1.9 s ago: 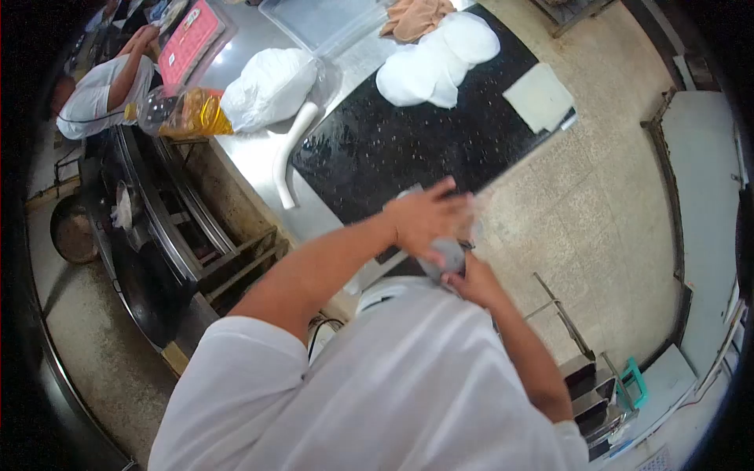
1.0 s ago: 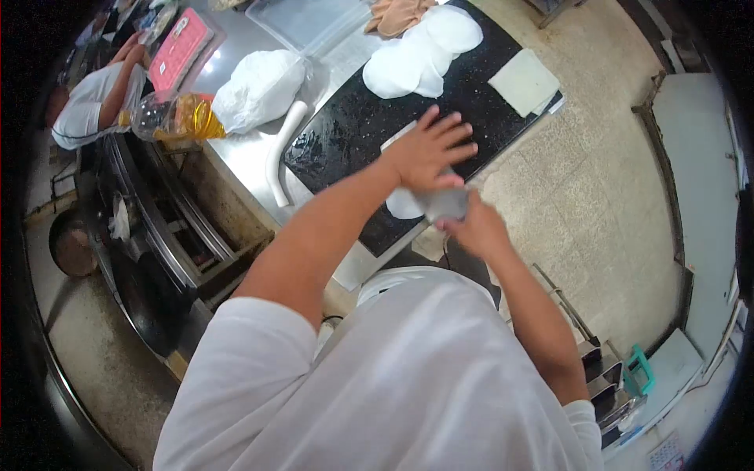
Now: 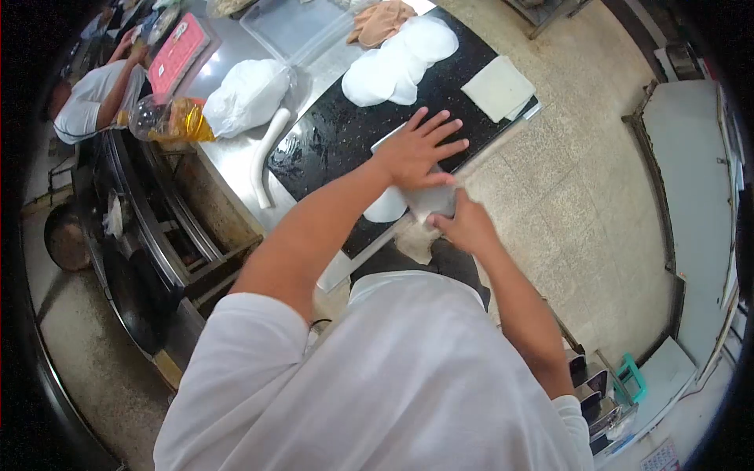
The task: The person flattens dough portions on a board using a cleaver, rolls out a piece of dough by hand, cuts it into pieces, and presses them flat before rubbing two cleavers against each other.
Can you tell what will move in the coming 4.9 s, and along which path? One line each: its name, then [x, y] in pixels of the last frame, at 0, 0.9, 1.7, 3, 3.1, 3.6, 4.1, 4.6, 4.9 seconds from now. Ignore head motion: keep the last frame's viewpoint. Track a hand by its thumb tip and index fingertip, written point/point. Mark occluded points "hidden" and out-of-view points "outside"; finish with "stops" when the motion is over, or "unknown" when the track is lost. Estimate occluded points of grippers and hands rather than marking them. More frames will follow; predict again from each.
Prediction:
steel cleaver with black handle: [424, 191] [431, 240] [491, 170] [305, 250] [337, 260] [535, 108] [408, 241] [418, 233] [411, 203]
small white dough piece: [384, 206] [386, 192] [405, 52] hidden hidden hidden hidden hidden hidden
small white dough piece: hidden hidden hidden [263, 228] [254, 227] hidden hidden hidden [379, 208]
left hand: [452, 180]/[464, 144] [389, 190]/[383, 177] [418, 44]/[406, 34] [263, 230]/[258, 224] [258, 226]/[258, 223] [433, 208]/[437, 169] [420, 222]/[436, 185] [416, 241]/[444, 212] [428, 199]/[450, 165]
right hand: [432, 221]/[455, 199] [438, 286]/[455, 271] [523, 210]/[530, 202] [340, 264]/[345, 260] [373, 278]/[377, 273] [526, 148]/[517, 152] [417, 243]/[425, 238] [417, 252]/[439, 231] [420, 230]/[443, 210]

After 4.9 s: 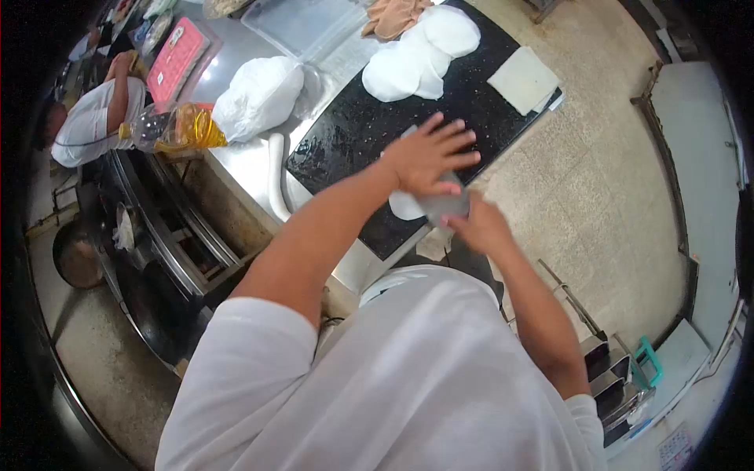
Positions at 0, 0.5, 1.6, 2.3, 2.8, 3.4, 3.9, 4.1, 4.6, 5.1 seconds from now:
steel cleaver with black handle: [438, 199] [438, 198] [444, 231] [440, 261] [414, 216] [554, 129] [462, 165] [347, 224] [349, 251] [525, 93]
small white dough piece: [405, 206] [405, 206] hidden [412, 206] [409, 206] [429, 72] hidden hidden hidden hidden
left hand: [456, 195]/[476, 160] [460, 184]/[476, 150] [457, 215]/[474, 181] [434, 195]/[421, 181] [411, 189]/[409, 172] [440, 77]/[423, 58] [304, 221]/[290, 229] [292, 225]/[284, 225] [282, 226]/[285, 226] [457, 206]/[462, 167]
right hand: [448, 226]/[469, 205] [450, 221]/[476, 197] [450, 248]/[466, 221] [449, 295]/[472, 282] [431, 234]/[441, 216] [561, 173]/[562, 173] [473, 208]/[476, 208] [384, 254]/[386, 245] [387, 277]/[390, 265] [534, 127]/[526, 137]

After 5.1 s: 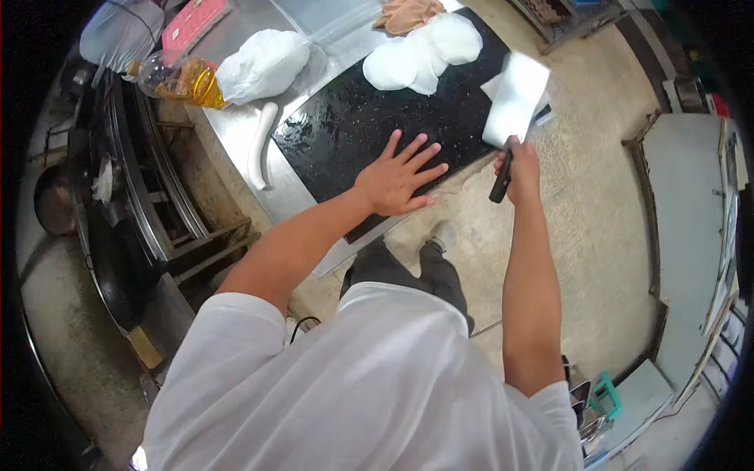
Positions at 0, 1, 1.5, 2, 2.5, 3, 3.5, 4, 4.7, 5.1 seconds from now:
steel cleaver with black handle: [516, 104] [407, 227] [415, 227] [427, 216] [428, 228] [419, 237] [428, 206] [420, 155] [510, 169] [514, 93]
small white dough piece: hidden hidden hidden hidden [382, 181] [382, 181] [382, 181] [382, 177] [437, 48] hidden
left hand: [431, 201]/[442, 165] [411, 231]/[438, 203] [423, 225]/[447, 196] [433, 218]/[453, 190] [436, 225]/[456, 197] [433, 222]/[455, 191] [446, 163]/[429, 136] [385, 174]/[386, 157] [449, 48]/[438, 34] [314, 160]/[309, 147]
right hand: [520, 137]/[510, 146] [404, 250]/[428, 233] [411, 248]/[438, 230] [417, 247]/[445, 233] [421, 251]/[448, 234] [418, 251]/[438, 234] [420, 254]/[450, 239] [428, 204]/[445, 197] [530, 210]/[535, 206] [515, 124]/[518, 130]

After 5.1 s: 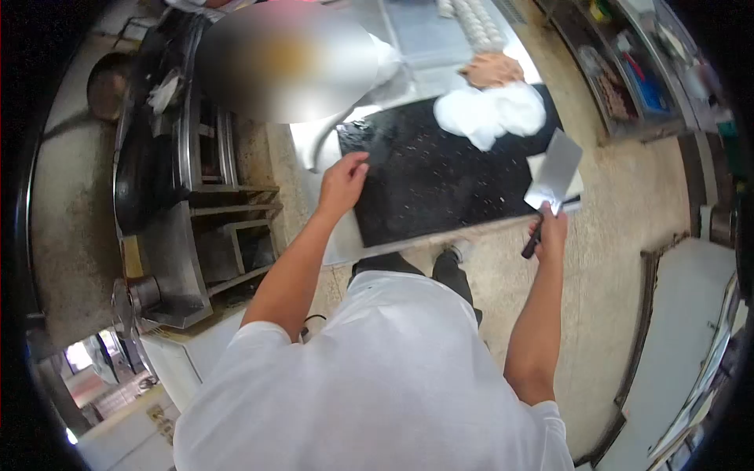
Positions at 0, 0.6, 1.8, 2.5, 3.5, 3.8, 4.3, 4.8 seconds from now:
long white dough rope: [326, 131] [326, 123] [420, 220] [404, 197] [416, 199] [412, 201] [400, 230] [366, 197]
left hand: [366, 165]/[366, 153] [325, 134]/[325, 135] [421, 236]/[410, 203] [390, 199]/[378, 166] [427, 205]/[408, 176] [405, 230]/[390, 193] [349, 256]/[349, 250] [302, 193]/[309, 194]
right hand: [544, 201]/[545, 207] [527, 216]/[529, 226] [408, 250]/[407, 213] [410, 193]/[417, 163] [442, 203]/[447, 168] [436, 185]/[439, 153] [432, 234]/[443, 203] [416, 217]/[433, 189]

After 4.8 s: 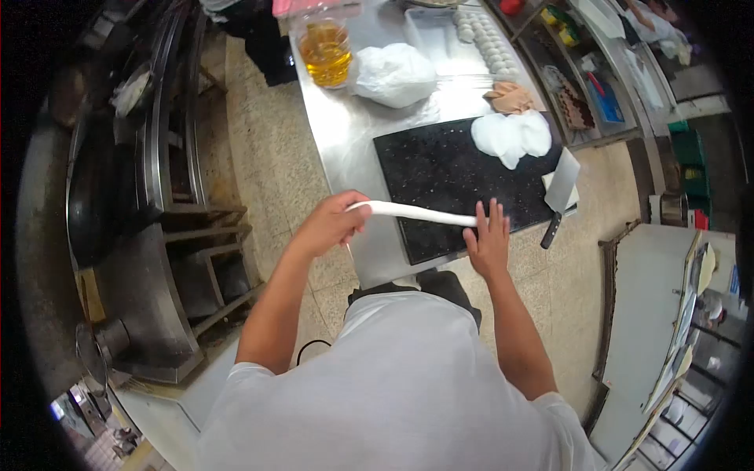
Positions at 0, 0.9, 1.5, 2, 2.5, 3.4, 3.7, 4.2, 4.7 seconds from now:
steel cleaver with black handle: [562, 183] [592, 191] [411, 206] [393, 237] [589, 213] [464, 267] [480, 239] [480, 236] [485, 235]
long white dough rope: [421, 213] [370, 118] stops
small white dough piece: hidden hidden hidden [326, 182] hidden hidden [465, 230] stops
left hand: [370, 209]/[372, 211] [355, 182]/[344, 165] [340, 183]/[333, 173] [340, 182]/[336, 180] [481, 249]/[496, 222] [468, 265]/[493, 247] [480, 245]/[501, 229] [488, 238]/[506, 221] [496, 236]/[511, 217]
right hand: [465, 230]/[479, 204] [571, 226]/[565, 229] [429, 256]/[434, 247] [419, 277]/[423, 272] [571, 236]/[560, 240] [456, 284]/[461, 274] [470, 258]/[486, 255] [471, 257]/[490, 249] [475, 259]/[495, 251]

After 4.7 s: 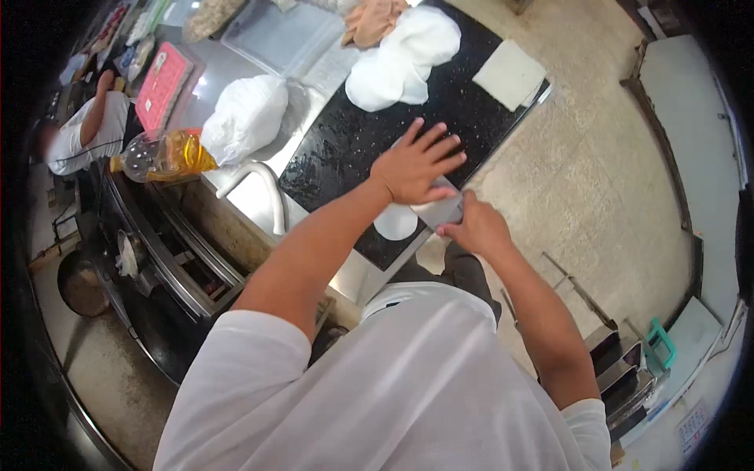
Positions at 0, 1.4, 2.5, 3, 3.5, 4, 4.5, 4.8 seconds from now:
steel cleaver with black handle: [434, 204] [436, 242] [411, 233] [525, 156] [485, 135] [287, 241] [484, 225] [511, 93]
small white dough piece: [396, 220] [396, 220] [395, 228] [408, 55] hidden hidden hidden hidden
left hand: [451, 194]/[460, 158] [453, 227]/[465, 190] [395, 207]/[395, 193] [413, 57]/[388, 44] [287, 232]/[271, 233] [279, 237]/[273, 231] [409, 232]/[404, 207] [447, 213]/[444, 173]
right hand: [444, 230]/[469, 202] [439, 254]/[460, 231] [435, 250]/[442, 231] [552, 199]/[555, 194] [496, 178]/[499, 179] [325, 258]/[325, 250] [504, 276]/[509, 271] [521, 123]/[516, 137]

